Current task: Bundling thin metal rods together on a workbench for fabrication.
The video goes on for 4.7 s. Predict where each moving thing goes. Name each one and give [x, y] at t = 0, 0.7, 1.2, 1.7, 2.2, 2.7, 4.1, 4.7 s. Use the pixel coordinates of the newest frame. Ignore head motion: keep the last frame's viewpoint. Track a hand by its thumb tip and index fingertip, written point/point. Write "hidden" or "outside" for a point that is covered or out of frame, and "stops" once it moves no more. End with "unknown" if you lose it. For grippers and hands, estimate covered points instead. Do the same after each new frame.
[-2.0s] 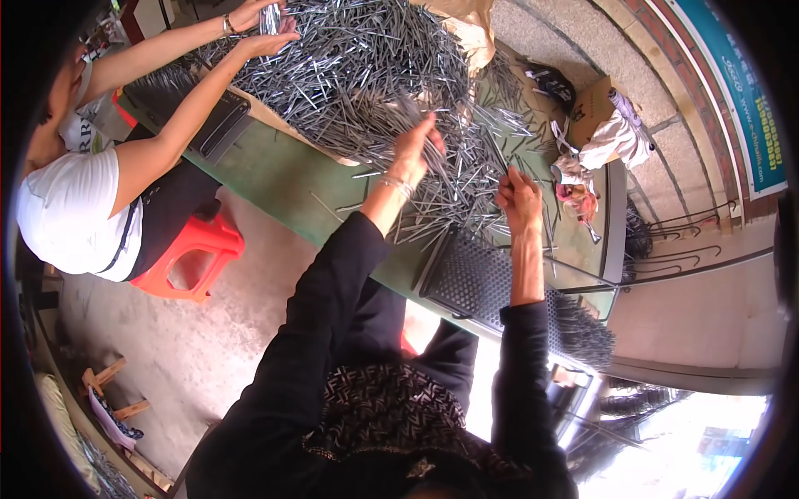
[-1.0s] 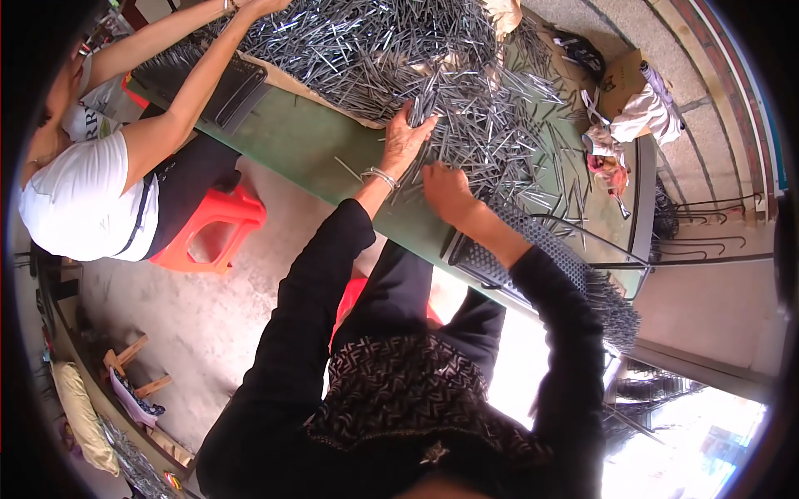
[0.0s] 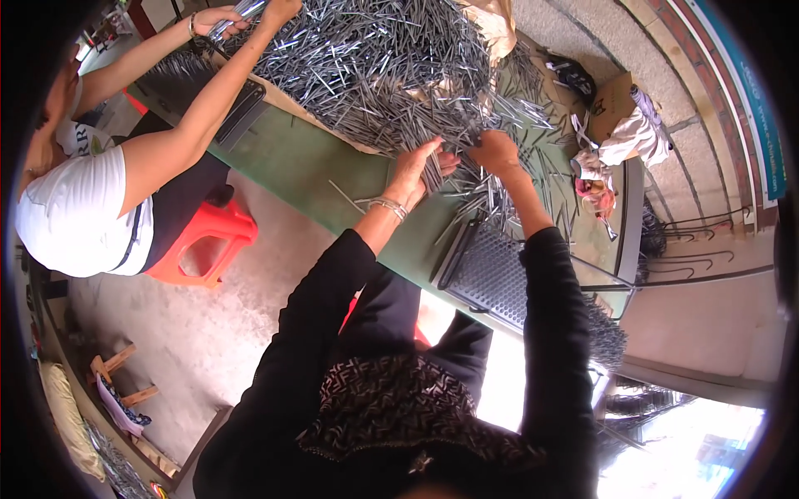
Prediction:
bundle of thin metal rods: [427, 162] [447, 146] [432, 103] [399, 132] [399, 147] [408, 169] [449, 162] [434, 178]
left hand: [439, 136]/[442, 142] [468, 133]/[466, 139] [440, 74]/[435, 79] [424, 133]/[422, 133] [416, 164]/[410, 162] [415, 178]/[410, 169] [441, 142]/[446, 145] [438, 152]/[441, 153]
right hand: [474, 150]/[480, 148] [479, 148]/[474, 125] [378, 238]/[356, 217] [446, 196]/[437, 182] [433, 214]/[430, 210] [489, 203]/[470, 178] [457, 150]/[463, 154] [448, 174]/[447, 163]

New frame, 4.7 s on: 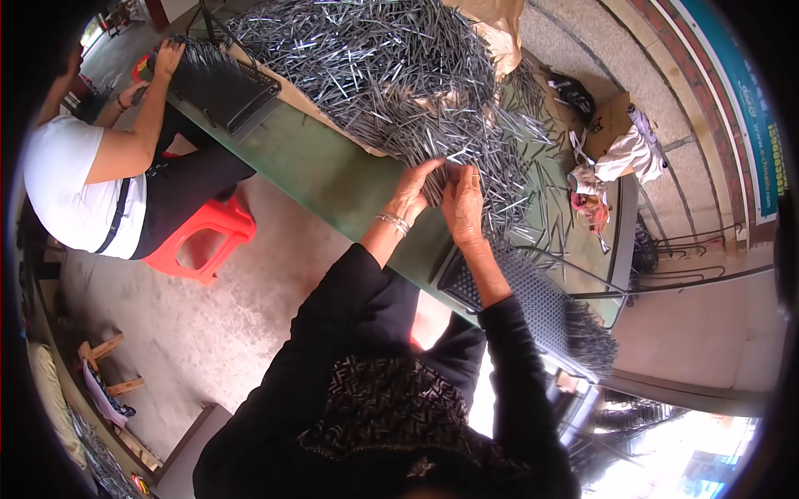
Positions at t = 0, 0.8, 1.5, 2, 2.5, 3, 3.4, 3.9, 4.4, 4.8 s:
bundle of thin metal rods: [437, 182] [433, 199] [424, 204] [399, 184] [433, 217] [501, 295] [510, 319] [515, 329] [514, 336] [512, 341]
left hand: [442, 158]/[444, 159] [448, 197]/[439, 183] [436, 211]/[427, 191] [416, 197]/[409, 195] [452, 217]/[457, 215] [514, 311]/[519, 300] [520, 337]/[521, 327] [527, 343]/[523, 336] [523, 353]/[522, 343] [518, 357]/[519, 348]
right hand: [450, 179]/[450, 169] [435, 178]/[450, 163] [443, 180]/[441, 178] [430, 216]/[432, 213] [482, 197]/[476, 190] [540, 285]/[531, 284] [545, 317]/[537, 319] [547, 330]/[536, 330] [542, 339]/[534, 335] [542, 344]/[534, 342]

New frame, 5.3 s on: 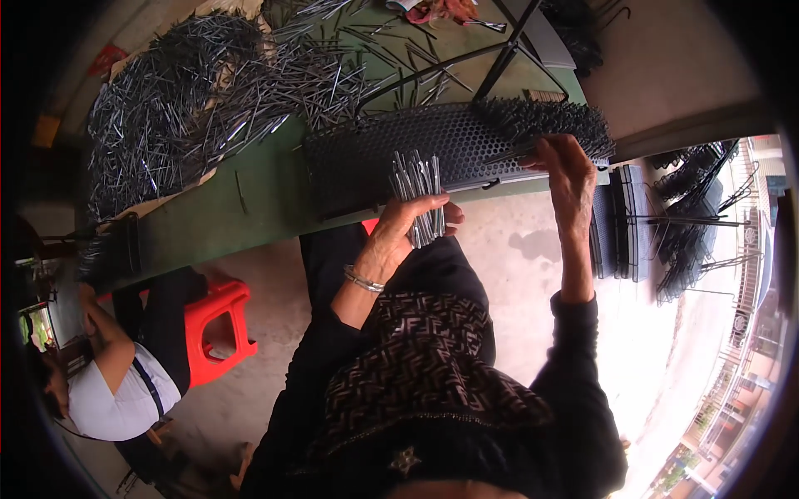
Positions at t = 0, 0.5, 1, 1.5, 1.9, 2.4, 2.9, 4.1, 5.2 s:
bundle of thin metal rods: [419, 197] [426, 196] [432, 198] [427, 195] [433, 191] [435, 188] [438, 188] stops
small pinch of metal rods: [509, 153] [495, 113] [496, 110] [485, 104] hidden hidden hidden hidden hidden
left hand: [444, 196]/[447, 195] [450, 196]/[454, 188] [457, 198]/[461, 194] [453, 192]/[457, 189] [452, 187]/[461, 185] [457, 184]/[464, 181] [461, 189]/[464, 186] stops
right hand: [539, 142]/[533, 142] [521, 99]/[517, 95] [515, 95]/[513, 93] [494, 92]/[497, 88] [496, 95]/[498, 89] [473, 141]/[471, 149] [474, 164]/[475, 163] [536, 105]/[534, 102] [509, 108]/[507, 106]

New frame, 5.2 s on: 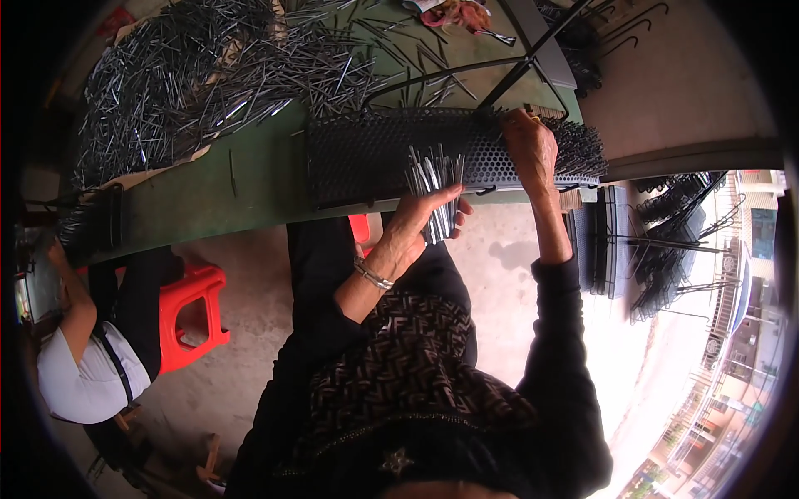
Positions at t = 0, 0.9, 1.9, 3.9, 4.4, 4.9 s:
bundle of thin metal rods: [436, 193] [442, 195] [446, 197] [444, 201] [448, 203] [452, 206]
small pinch of metal rods: hidden hidden hidden [488, 197] [528, 157] [528, 160]
left hand: [457, 187]/[463, 193] [470, 193]/[471, 194] [463, 189]/[474, 191] [469, 198]/[475, 199] [472, 198]/[477, 203] [476, 202]/[477, 206]
right hand: [511, 120]/[509, 117] [477, 175]/[474, 173] [550, 144]/[549, 139] [515, 179]/[511, 180] [553, 151]/[552, 149] [549, 152]/[547, 149]

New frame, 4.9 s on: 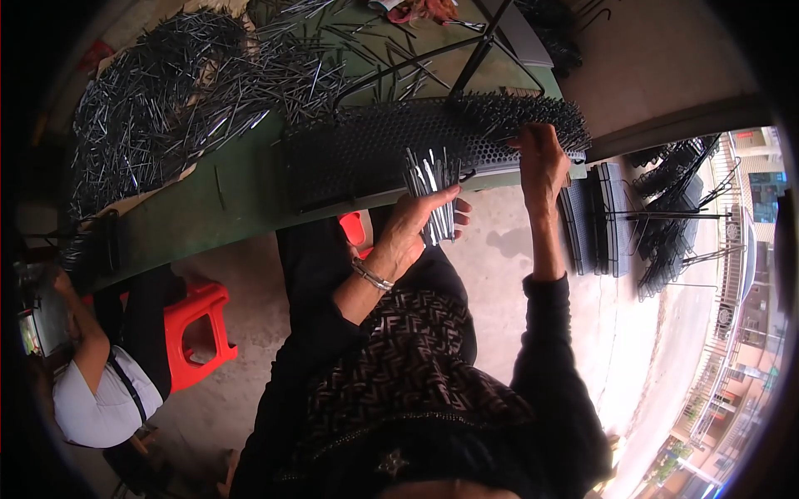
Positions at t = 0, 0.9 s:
right hand: [527, 130]/[526, 128] [472, 174]/[466, 168]

